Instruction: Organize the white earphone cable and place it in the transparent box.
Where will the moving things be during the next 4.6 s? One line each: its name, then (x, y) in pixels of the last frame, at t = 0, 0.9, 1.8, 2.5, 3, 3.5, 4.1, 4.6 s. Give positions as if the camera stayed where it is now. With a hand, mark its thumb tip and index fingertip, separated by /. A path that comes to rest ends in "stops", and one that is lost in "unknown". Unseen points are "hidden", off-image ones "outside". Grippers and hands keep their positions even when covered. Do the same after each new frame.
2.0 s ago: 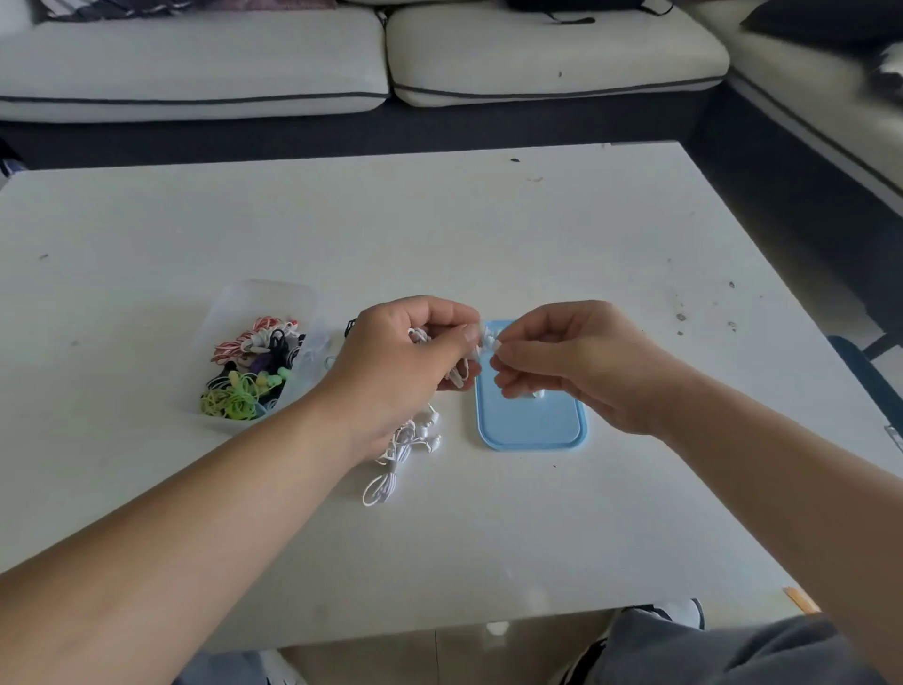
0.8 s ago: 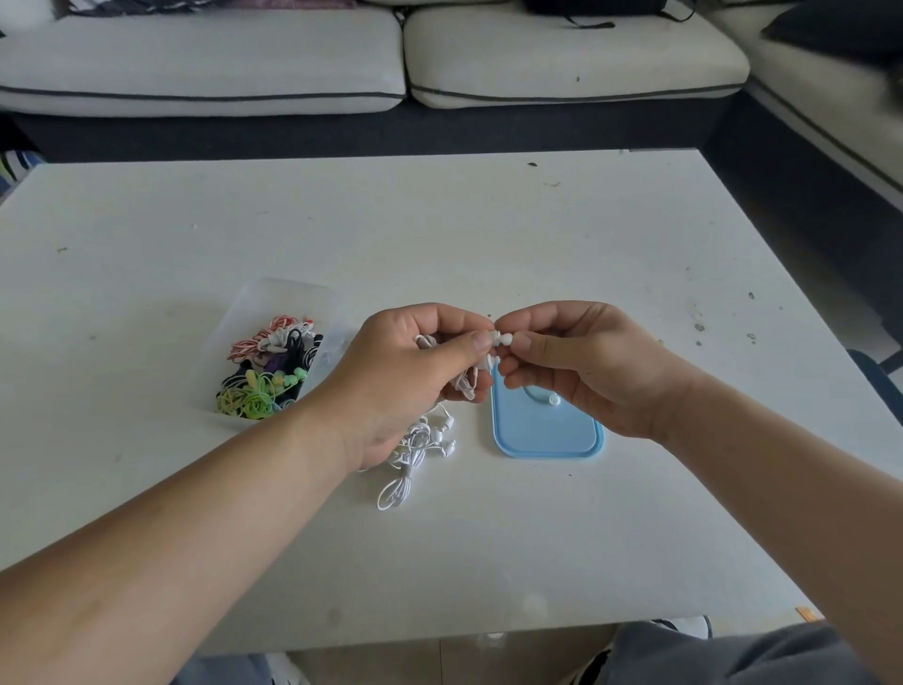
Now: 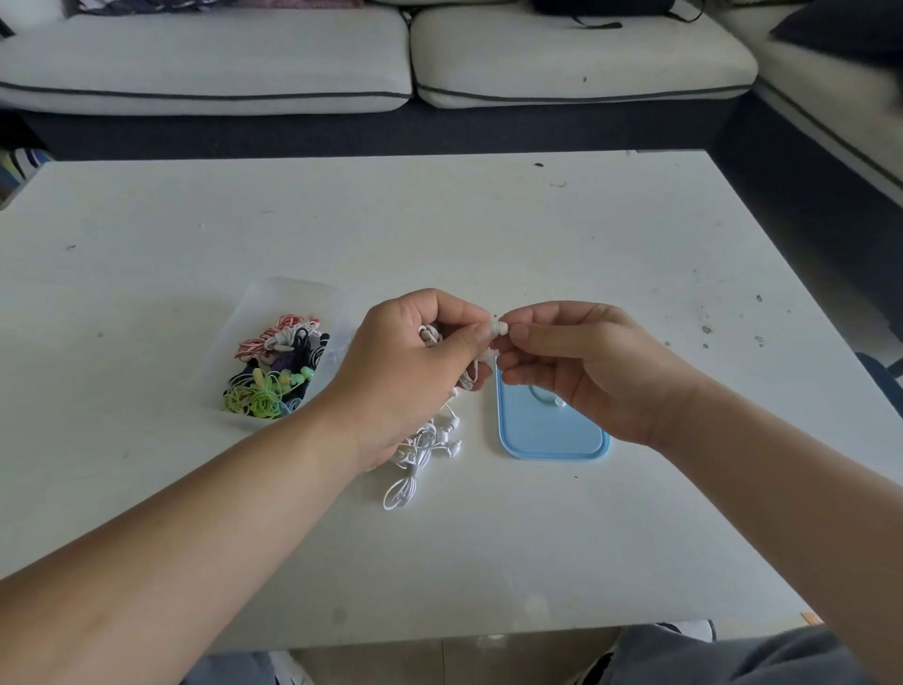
white earphones: (464, 362) (465, 374) (482, 391) (474, 382) (469, 367) (468, 368) (463, 365) (442, 366)
left hand: (492, 328)/(487, 327) (486, 343)/(494, 342) (506, 364)/(508, 365) (498, 378)/(499, 349) (492, 357)/(487, 327) (495, 356)/(488, 325) (485, 348)/(473, 320) (466, 348)/(455, 322)
right hand: (517, 338)/(498, 338) (505, 347)/(499, 334) (568, 396)/(573, 403) (564, 390)/(562, 396) (518, 351)/(508, 350) (519, 351)/(508, 355) (519, 333)/(507, 343) (481, 336)/(473, 348)

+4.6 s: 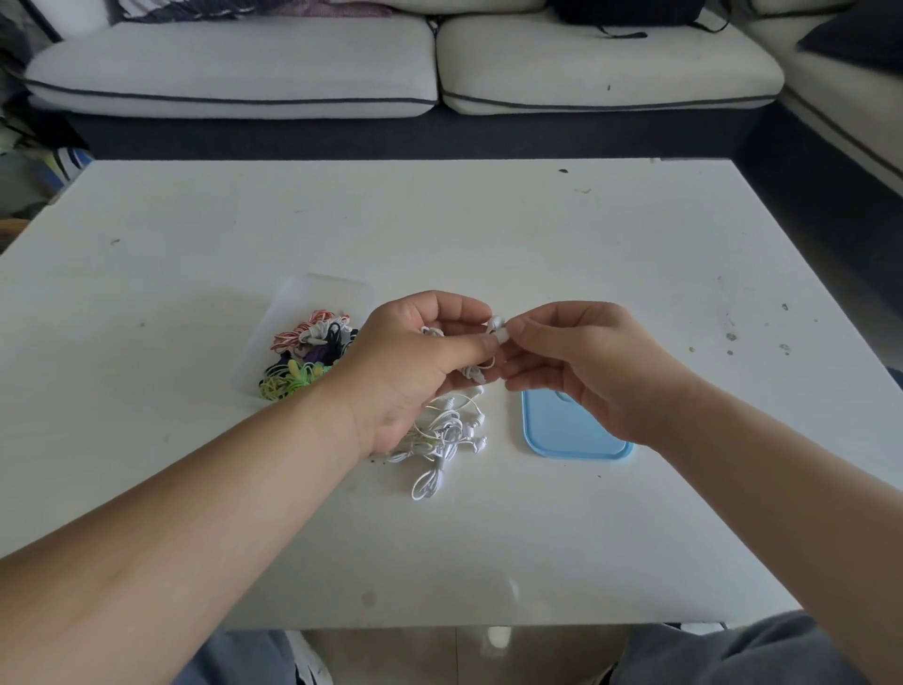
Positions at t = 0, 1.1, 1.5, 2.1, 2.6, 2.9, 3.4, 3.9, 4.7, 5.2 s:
white earphones: (474, 362) (309, 342) stops
white earphones: (439, 458) (439, 458) (437, 462) (426, 402) (424, 369) (458, 342) (479, 284) (462, 396) (450, 417) (438, 410)
white earphones: hidden hidden hidden hidden hidden (417, 386) (454, 370) hidden hidden hidden
left hand: (500, 344)/(488, 319) (403, 364)/(415, 363) (410, 427)/(450, 424) (427, 379)/(419, 376) (395, 353)/(394, 347) (397, 372)/(403, 351) (417, 267)/(444, 346) (429, 262)/(460, 275) (484, 300)/(482, 332) (477, 327)/(474, 332)
right hand: (514, 333)/(504, 345) (430, 352)/(439, 367) (470, 416)/(480, 433) (427, 417)/(424, 368) (429, 390)/(434, 374) (454, 350)/(447, 337) (479, 318)/(491, 292) (478, 442)/(487, 401) (510, 325)/(491, 310) (499, 338)/(490, 324)

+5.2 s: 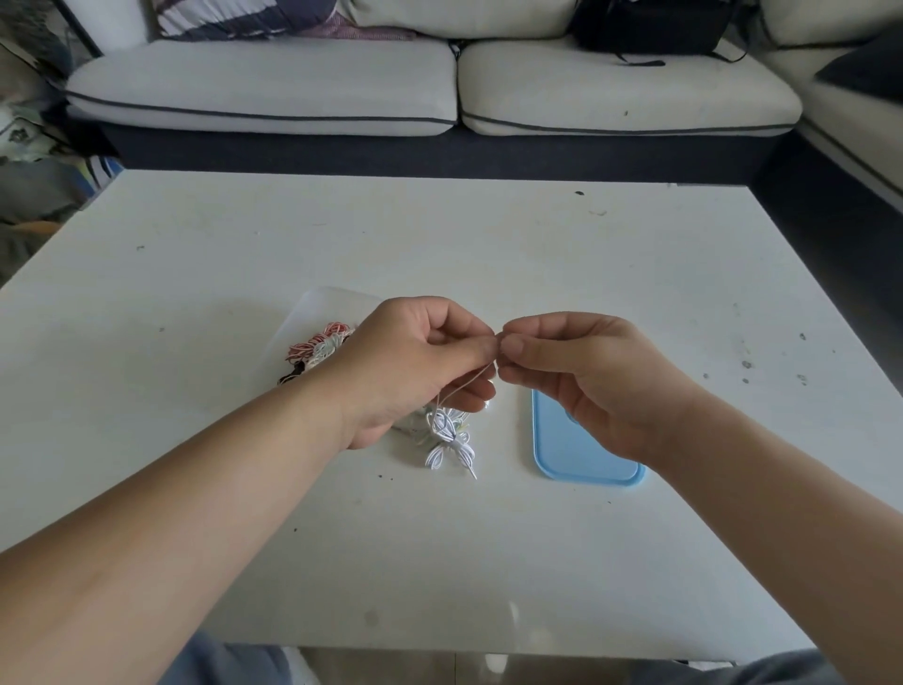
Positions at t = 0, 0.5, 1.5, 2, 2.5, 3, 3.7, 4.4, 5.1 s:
white earphones: (450, 429) (453, 428) (499, 458) (498, 457) (477, 446) (462, 440) stops
left hand: (492, 347)/(488, 352) (475, 324)/(485, 325) (566, 370)/(571, 359) (564, 373)/(572, 368) (530, 351)/(531, 341) (506, 348)/(508, 338) stops
right hand: (514, 359)/(505, 344) (517, 345)/(505, 344) (643, 401)/(641, 410) (631, 417)/(621, 422) (570, 372)/(567, 353) (545, 366)/(524, 348) (550, 368)/(529, 350) (541, 356)/(518, 348) (541, 356)/(519, 356)

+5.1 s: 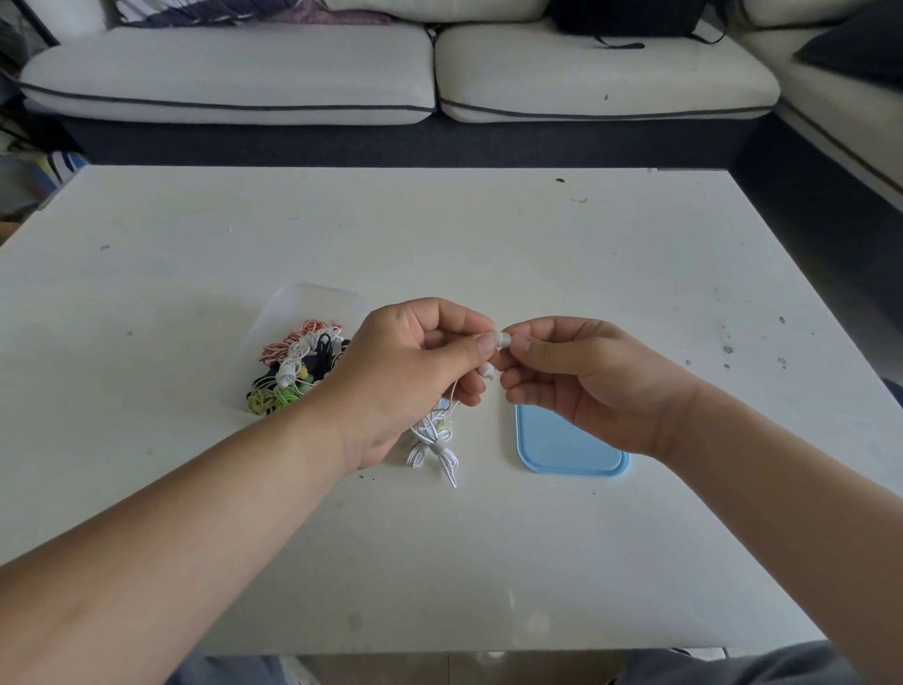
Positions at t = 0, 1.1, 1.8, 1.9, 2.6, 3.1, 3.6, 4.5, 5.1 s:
white earphones: (437, 442) (453, 432) (488, 466) (485, 469) (461, 451) (456, 449) (455, 449) (459, 451) (452, 446)
left hand: (488, 344)/(488, 338) (488, 342)/(493, 326) (518, 376)/(520, 347) (515, 376)/(517, 348) (501, 356)/(497, 326) (503, 351)/(497, 319) (503, 353)/(500, 315) (503, 363)/(500, 330) (501, 350)/(488, 318)
right hand: (519, 350)/(497, 351) (521, 328)/(489, 339) (595, 403)/(587, 406) (598, 401)/(588, 407) (538, 367)/(530, 350) (541, 359)/(521, 346) (539, 358)/(514, 348) (534, 368)/(512, 357) (529, 353)/(513, 356)

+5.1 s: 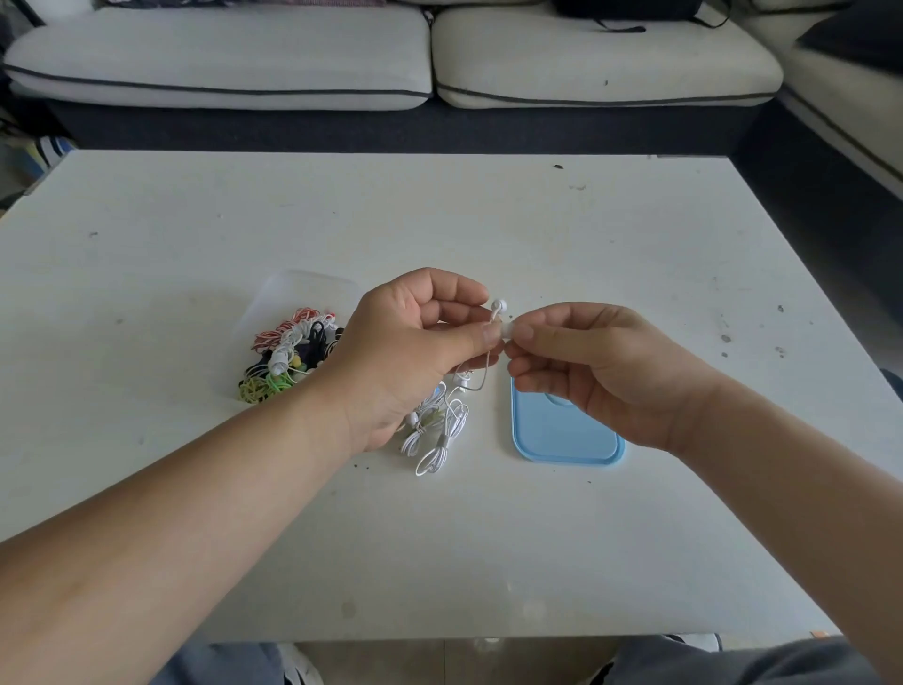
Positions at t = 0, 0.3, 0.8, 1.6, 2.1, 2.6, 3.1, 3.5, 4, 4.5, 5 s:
white earphones: (446, 434) (447, 434) (446, 434) (439, 435) (427, 364) (308, 312) (344, 319) (334, 322) (320, 325) stops
white earphones: hidden hidden hidden hidden (424, 398) (424, 398) (424, 398) (424, 398) (433, 395) (429, 378) (403, 310)
left hand: (496, 336)/(482, 304) (496, 343)/(482, 315) (491, 338)/(481, 308) (466, 308)/(458, 277) (422, 340)/(430, 318) (313, 305)/(313, 296) (327, 295)/(338, 282) (374, 325)/(389, 324) (409, 412)/(428, 395) (434, 402)/(412, 391) (438, 285)/(399, 316)
right hand: (524, 339)/(508, 342) (516, 346)/(521, 343) (527, 333)/(510, 335) (450, 428)/(455, 422) (431, 342)/(433, 360) (364, 308)/(365, 331) (393, 310)/(389, 324) (442, 349)/(436, 364) (478, 387)/(457, 398) (451, 407)/(449, 398) (430, 367)/(418, 343)

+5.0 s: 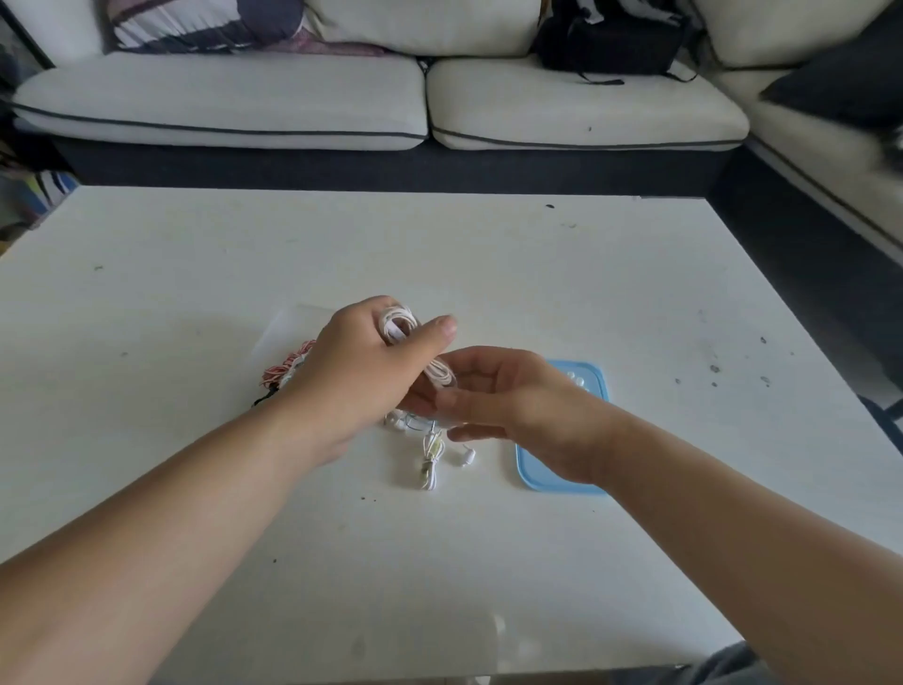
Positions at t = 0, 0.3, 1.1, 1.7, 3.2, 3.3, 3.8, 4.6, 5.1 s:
white earphones: (416, 346) (401, 341) (433, 360) (415, 357) (476, 382) (475, 380) (477, 374) (473, 368) (464, 364)
left hand: (450, 322)/(411, 351) (432, 325)/(402, 318) (475, 362)/(476, 355) (448, 329)/(454, 326) (513, 373)/(521, 367) (515, 372)/(521, 366) (520, 367)/(522, 363) (517, 358)/(516, 357) (512, 351)/(510, 349)
right hand: (442, 400)/(428, 376) (480, 360)/(450, 355) (482, 328)/(461, 354) (484, 344)/(471, 349) (604, 417)/(598, 428) (605, 423)/(599, 433) (551, 376)/(545, 378) (541, 372)/(541, 375) (540, 360)/(529, 369)

